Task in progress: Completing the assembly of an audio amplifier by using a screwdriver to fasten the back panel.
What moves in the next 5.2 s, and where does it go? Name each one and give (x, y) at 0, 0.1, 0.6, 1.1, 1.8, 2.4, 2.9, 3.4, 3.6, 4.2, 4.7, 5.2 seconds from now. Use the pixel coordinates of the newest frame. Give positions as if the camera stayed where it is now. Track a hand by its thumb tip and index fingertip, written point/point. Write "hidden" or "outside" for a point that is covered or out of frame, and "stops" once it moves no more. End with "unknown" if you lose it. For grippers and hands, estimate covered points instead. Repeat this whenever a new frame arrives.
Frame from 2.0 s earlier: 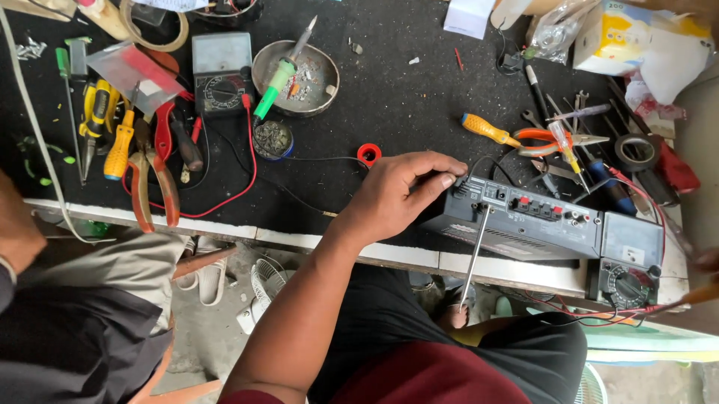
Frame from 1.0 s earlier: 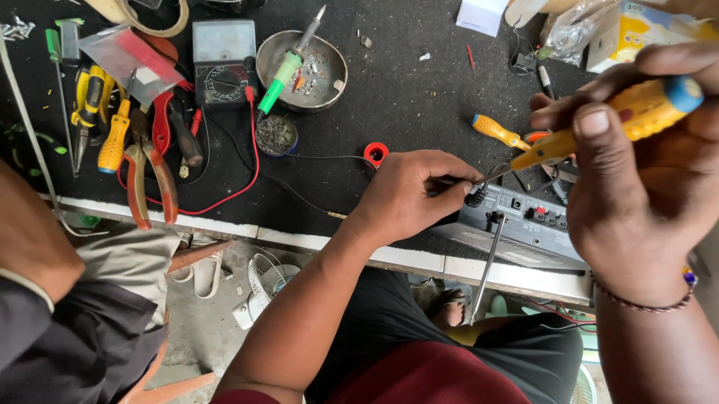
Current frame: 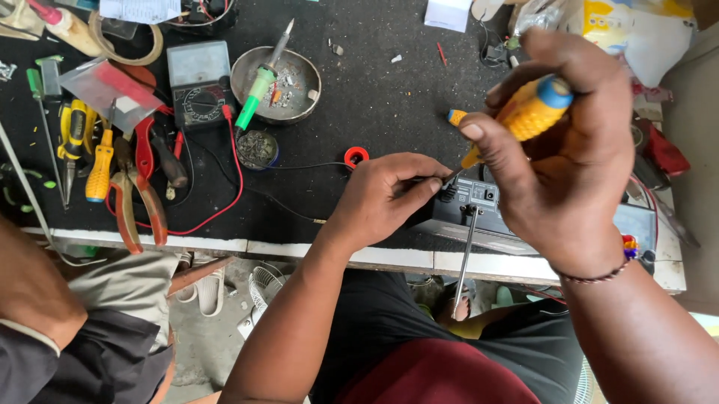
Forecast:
black audio amplifier: (483, 215) (485, 217) (494, 220) (498, 221) (507, 222) stops
yellow screwdriver with blue cap: (511, 126) (509, 127) (493, 131) (480, 127) (494, 131) (495, 126) (495, 122) (497, 134) (499, 120) (497, 131) (502, 127) (514, 123)
left hand: (439, 183)/(450, 176) (434, 183)/(449, 175) (452, 228)/(446, 165) (450, 229)/(444, 161) (450, 229)/(445, 165) (448, 228)/(443, 161) (447, 228)/(442, 161) (447, 227)/(444, 159) (448, 229)/(443, 162) (447, 229)/(444, 171) stops
right hand: (468, 122)/(536, 49) (462, 121)/(521, 47) (469, 137)/(503, 55) (467, 124)/(475, 43) (463, 130)/(480, 46) (501, 125)/(475, 55) (471, 108)/(487, 33) (475, 136)/(474, 57) (506, 125)/(488, 31) (477, 150)/(477, 58) (499, 144)/(492, 50) (492, 124)/(513, 57)

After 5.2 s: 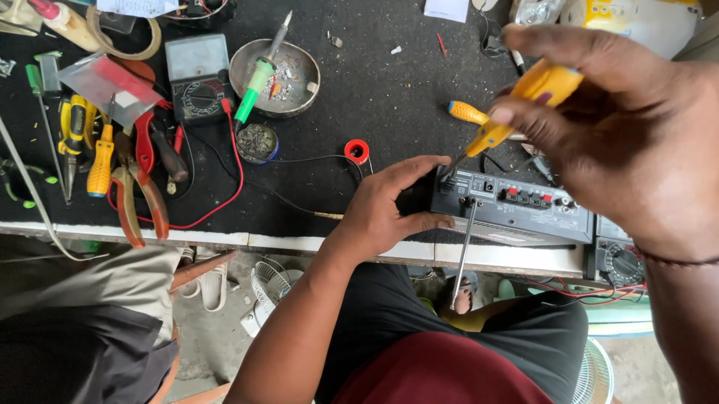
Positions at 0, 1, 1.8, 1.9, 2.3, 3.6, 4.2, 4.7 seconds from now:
black audio amplifier: (512, 210) (507, 213) (511, 218) (510, 221) (513, 225) (480, 209) (472, 197) (472, 198)
yellow screwdriver with blue cap: (517, 109) (604, 246) (598, 246) (597, 247) (604, 249) (551, 271) (546, 253) (540, 246)
left hand: (451, 221)/(447, 161) (436, 182)/(441, 171) (433, 178)/(446, 163) (436, 183)/(449, 159) (447, 200)/(444, 155) (449, 219)/(408, 179) (426, 208)/(400, 177) (419, 234)/(401, 194)
right hand: (494, 110)/(516, 40) (557, 246)/(591, 187) (557, 244)/(594, 190) (555, 243)/(593, 191) (565, 243)/(594, 191) (527, 241)/(538, 207) (524, 224)/(534, 197) (512, 228)/(530, 207)

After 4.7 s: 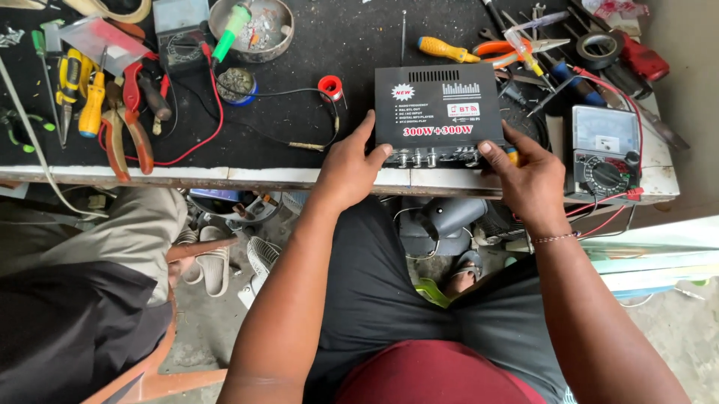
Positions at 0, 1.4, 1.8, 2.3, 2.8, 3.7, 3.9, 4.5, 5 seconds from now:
yellow screwdriver with blue cap: (513, 163) (523, 176) stops
left hand: (384, 145)/(368, 113) (407, 161)/(405, 171) (397, 164)/(420, 169) (466, 183)/(467, 180) (382, 165)/(388, 113) (379, 154)/(402, 126) (382, 153)/(403, 130) (388, 164)/(403, 126) (386, 155)/(402, 128)
right hand: (483, 145)/(502, 127) (498, 145)/(502, 142) (498, 145)/(499, 145) (499, 145)/(500, 144) (498, 146)/(498, 150) (498, 145)/(498, 148) (498, 147)/(498, 149) (485, 162)/(501, 136) (487, 167)/(500, 143)

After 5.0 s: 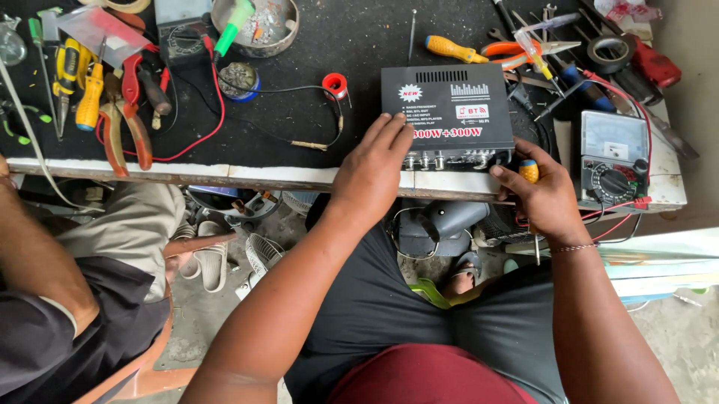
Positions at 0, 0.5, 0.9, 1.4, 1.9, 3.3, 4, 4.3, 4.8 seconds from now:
black audio amplifier: (446, 114) (443, 116) (438, 115) (442, 107) (444, 110) (457, 106) (463, 121) (464, 122) (471, 114)
yellow screwdriver with blue cap: (529, 177) (536, 180) (583, 121) (511, 15) (485, 43) stops
left hand: (392, 155)/(410, 128) (403, 179)/(386, 124) (384, 138)/(378, 128) (380, 139)/(375, 126) (394, 133)/(378, 110) (401, 131)/(383, 75) (416, 147)/(389, 93) (420, 145)/(392, 94) (416, 141)/(403, 97)
right hand: (495, 169)/(508, 146) (514, 154)/(517, 139) (576, 72)/(563, 81) (495, 12)/outside (501, 118)/(499, 123) (498, 156)/(519, 111) (496, 168)/(523, 111) (495, 170)/(524, 118) (406, 159)/(413, 129)

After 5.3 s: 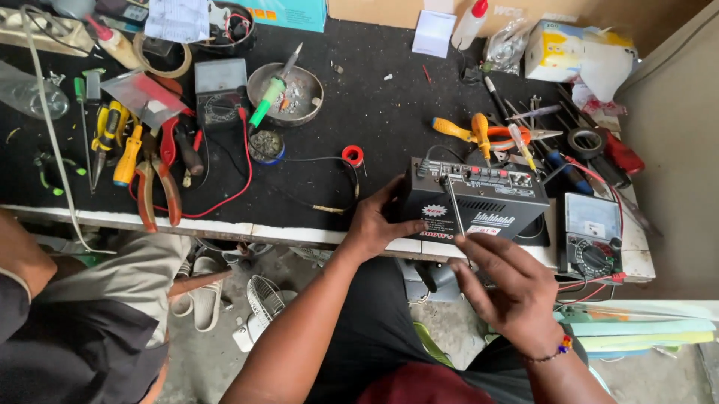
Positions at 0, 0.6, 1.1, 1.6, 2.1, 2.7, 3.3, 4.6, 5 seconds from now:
black audio amplifier: (476, 202) (469, 202) (468, 199) (468, 200) (474, 205) (475, 205) (493, 206) (482, 203) (489, 208)
left hand: (424, 224)/(409, 177) (424, 225)/(412, 177) (424, 223)/(417, 178) (422, 225)/(405, 176) (414, 149)/(425, 150) (428, 171)/(435, 153) (479, 188)/(474, 179) (475, 206)/(458, 181) (473, 208)/(453, 171)
right hand: (454, 264)/(457, 240) (534, 192)/(537, 182) (537, 186)/(541, 187) (536, 198)/(542, 185) (536, 208)/(542, 198) (537, 206)/(542, 195) (536, 204)/(552, 192) (497, 212)/(494, 183) (497, 279)/(523, 247)

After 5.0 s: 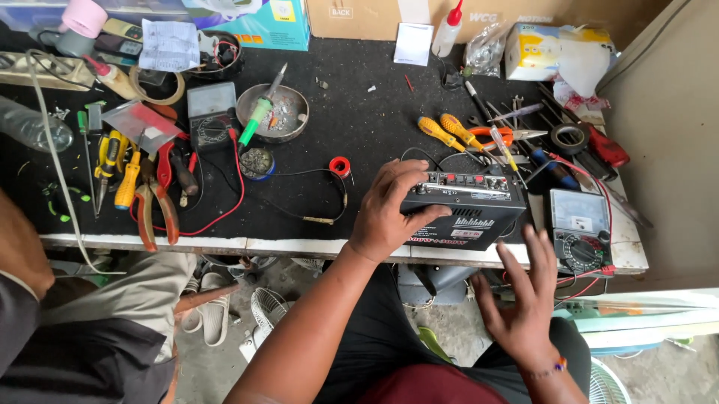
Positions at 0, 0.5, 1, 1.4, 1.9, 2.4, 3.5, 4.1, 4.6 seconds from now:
left hand: (449, 211)/(426, 177) (450, 214)/(444, 190) (457, 209)/(442, 193) (444, 196)/(441, 190) (444, 195)/(444, 184) (457, 223)/(446, 196) (425, 217)/(419, 201) (426, 206)/(428, 200) (425, 201)/(426, 198)
right hand: (480, 278)/(500, 246) (481, 344)/(486, 317) (474, 360)/(471, 335) (546, 223)/(545, 216) (513, 201)/(516, 196) (517, 204)/(520, 204) (517, 206)/(517, 205) (516, 211)/(518, 204) (516, 218)/(518, 209)

